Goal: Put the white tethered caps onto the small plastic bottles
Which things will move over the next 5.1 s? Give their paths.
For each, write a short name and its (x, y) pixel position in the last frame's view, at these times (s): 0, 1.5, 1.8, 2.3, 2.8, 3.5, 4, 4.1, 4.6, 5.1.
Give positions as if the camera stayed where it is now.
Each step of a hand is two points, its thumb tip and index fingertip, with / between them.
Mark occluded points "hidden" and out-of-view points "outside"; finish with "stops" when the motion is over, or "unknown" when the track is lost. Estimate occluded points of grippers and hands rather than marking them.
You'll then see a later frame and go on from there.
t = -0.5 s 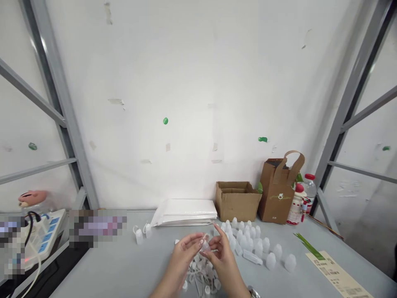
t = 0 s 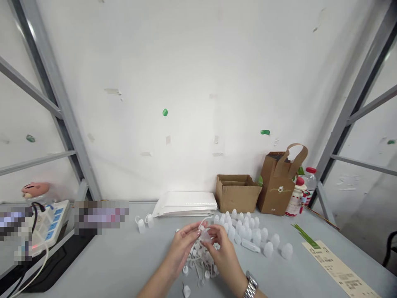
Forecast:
small translucent plastic bottle: (205, 236) (205, 242) (205, 241) (203, 242) (205, 243) (203, 247) (210, 249) (210, 249) (211, 254) (210, 257)
white tethered cap: (202, 228) (199, 234) (199, 234) (199, 234) (199, 233) (198, 236) (206, 239) (207, 240) (208, 243) (206, 245)
left hand: (201, 231)/(203, 222) (197, 233)/(201, 227) (198, 233)/(202, 227) (200, 236)/(206, 231) (201, 236)/(207, 229) (199, 237)/(205, 232) (202, 243)/(211, 237) (203, 243)/(213, 238) (204, 244)/(212, 244) (203, 248)/(210, 244)
right hand: (205, 241)/(207, 230) (207, 245)/(204, 247) (208, 247)/(202, 245) (203, 249)/(203, 252) (207, 247)/(204, 250) (204, 251)/(202, 252) (211, 253)/(204, 254) (211, 255)/(203, 259) (208, 259)/(207, 262) (207, 261)/(207, 266)

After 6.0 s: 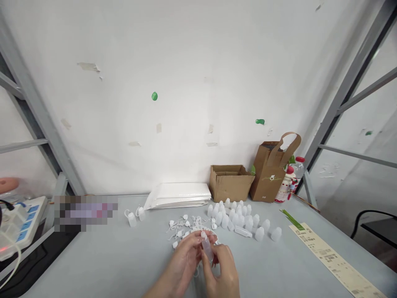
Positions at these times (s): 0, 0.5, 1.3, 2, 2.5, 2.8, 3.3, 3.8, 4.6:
white tethered cap: (203, 235) (202, 235) (203, 236) (202, 235) (193, 236) (191, 236) (191, 236) (194, 236) (197, 236)
left hand: (203, 237)/(210, 236) (208, 235)/(213, 240) (209, 237)/(217, 242) (207, 232)/(214, 238) (188, 253)/(187, 246) (190, 243)/(185, 239) (184, 231)/(181, 238) (197, 228)/(187, 236) (202, 236)/(197, 227)
right hand: (207, 250)/(206, 261) (202, 252)/(203, 258) (210, 250)/(202, 263) (206, 249)/(201, 256) (208, 247)/(206, 246) (206, 247)/(205, 247) stops

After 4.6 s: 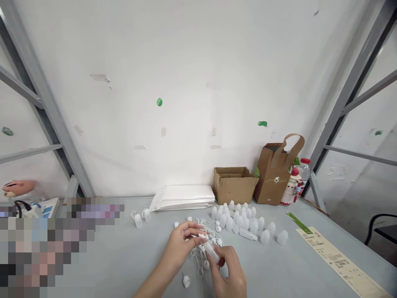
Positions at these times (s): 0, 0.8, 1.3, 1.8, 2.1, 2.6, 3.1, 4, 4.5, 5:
small translucent plastic bottle: (211, 250) (209, 248) (210, 245) (209, 247) (209, 248) (216, 243) (215, 246) (209, 248) stops
left hand: (207, 238)/(202, 229) (205, 235)/(203, 226) (204, 231)/(200, 226) (205, 233)/(201, 224) (204, 233)/(201, 223) (207, 238)/(208, 235) (207, 247)/(204, 250) (196, 222)/(198, 221) (196, 221)/(198, 222) (197, 223)/(198, 225)

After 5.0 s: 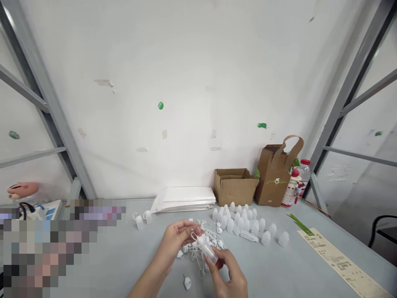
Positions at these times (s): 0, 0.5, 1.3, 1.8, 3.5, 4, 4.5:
small translucent plastic bottle: (208, 250) (210, 247) (129, 232) stops
white tethered cap: (200, 239) (203, 236) (129, 228) stops
left hand: (198, 225)/(199, 227) (201, 225)/(205, 224) (131, 231)/(131, 229) (101, 246)/(82, 236) (129, 235)/(127, 221) (141, 249)/(143, 235) (185, 278)/(188, 270)
right hand: (210, 256)/(209, 254) (212, 254)/(211, 250) (204, 258)/(201, 248) (205, 258)/(201, 248) unknown

